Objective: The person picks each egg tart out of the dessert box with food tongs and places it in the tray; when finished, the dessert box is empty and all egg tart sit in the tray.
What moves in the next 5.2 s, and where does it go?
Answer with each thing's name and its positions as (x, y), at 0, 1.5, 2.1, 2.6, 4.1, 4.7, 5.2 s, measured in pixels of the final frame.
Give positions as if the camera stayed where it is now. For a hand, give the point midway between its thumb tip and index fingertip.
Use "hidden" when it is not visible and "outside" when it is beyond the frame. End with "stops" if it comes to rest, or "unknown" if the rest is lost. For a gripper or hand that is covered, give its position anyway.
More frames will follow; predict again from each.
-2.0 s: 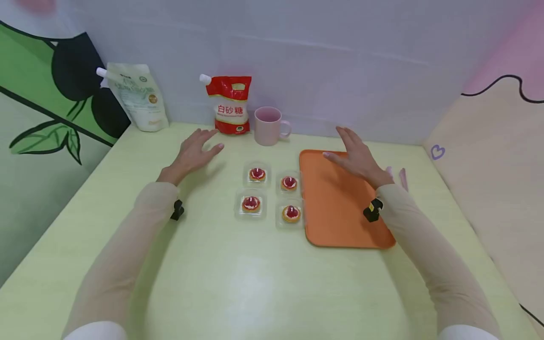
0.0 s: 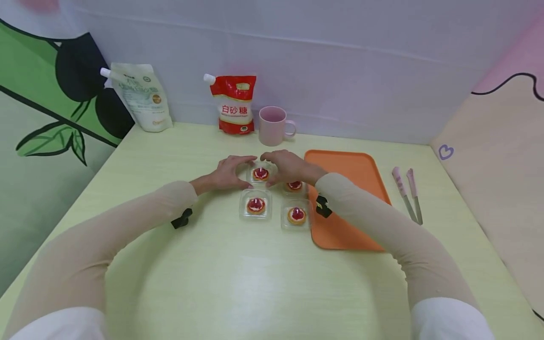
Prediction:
clear plastic dessert box lid: (261, 173) (260, 172) (262, 164) (266, 159) (255, 141) (253, 141) (247, 135)
left hand: (247, 172) (249, 172) (249, 169) (249, 169) (239, 138) (240, 136) (236, 128)
right hand: (256, 172) (253, 172) (254, 164) (261, 160) (256, 133) (252, 133) (250, 125)

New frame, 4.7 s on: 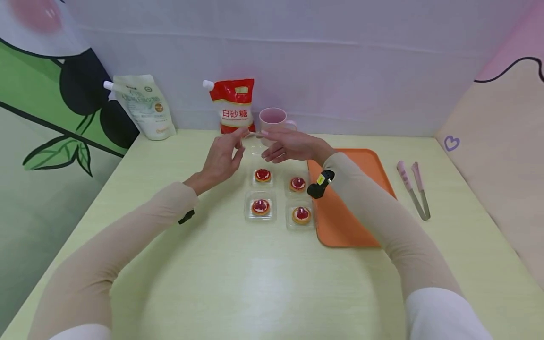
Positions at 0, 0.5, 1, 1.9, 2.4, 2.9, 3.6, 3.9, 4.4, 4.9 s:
clear plastic dessert box lid: (254, 144) (247, 138) (239, 133) (236, 148) (236, 152) stops
left hand: (241, 140) (236, 132) (224, 130) (218, 146) (221, 150) (221, 150) (219, 147) (215, 143) (232, 134) (275, 168)
right hand: (252, 136) (250, 129) (243, 132) (237, 144) (238, 149) (239, 149) (247, 144) (254, 143) (276, 147) (294, 163)

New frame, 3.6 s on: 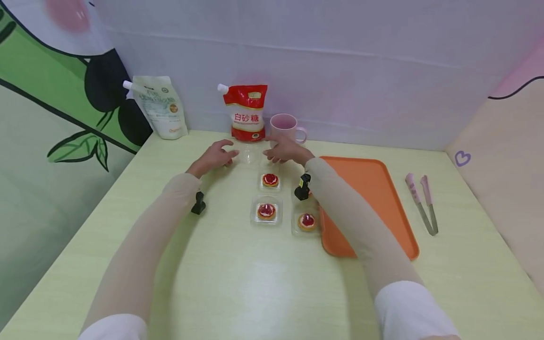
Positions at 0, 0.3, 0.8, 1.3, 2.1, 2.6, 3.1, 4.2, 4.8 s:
left hand: (229, 148) (226, 144) (243, 136) (284, 171) (293, 189) stops
right hand: (257, 147) (264, 146) (285, 151) (302, 168) (304, 184) (303, 185) stops

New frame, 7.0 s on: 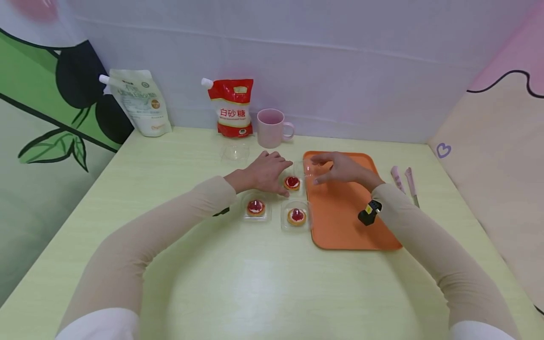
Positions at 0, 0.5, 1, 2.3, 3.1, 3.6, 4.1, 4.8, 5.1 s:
clear plastic dessert box lid: (306, 169) (294, 151) (289, 140) (287, 153) stops
left hand: (283, 179) (285, 147) (279, 134) (270, 151) (269, 147) (257, 149) (244, 177) (241, 202) (241, 207)
right hand: (304, 171) (295, 153) (292, 136) (287, 151) (286, 149) (291, 145) (278, 152) (254, 184) (251, 196)

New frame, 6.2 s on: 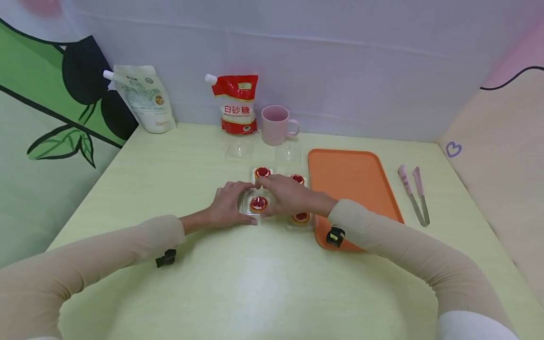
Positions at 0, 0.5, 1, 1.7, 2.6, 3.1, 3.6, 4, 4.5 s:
clear plastic dessert box lid: (259, 203) (258, 203) (258, 202) (260, 198) (271, 178) (264, 168) (256, 160) (252, 156) (243, 151)
left hand: (250, 204) (248, 202) (249, 203) (249, 203) (249, 203) (245, 194) (236, 161) (238, 147) (230, 143)
right hand: (251, 202) (248, 206) (247, 203) (250, 201) (263, 183) (260, 164) (256, 150) (251, 148) (247, 148)

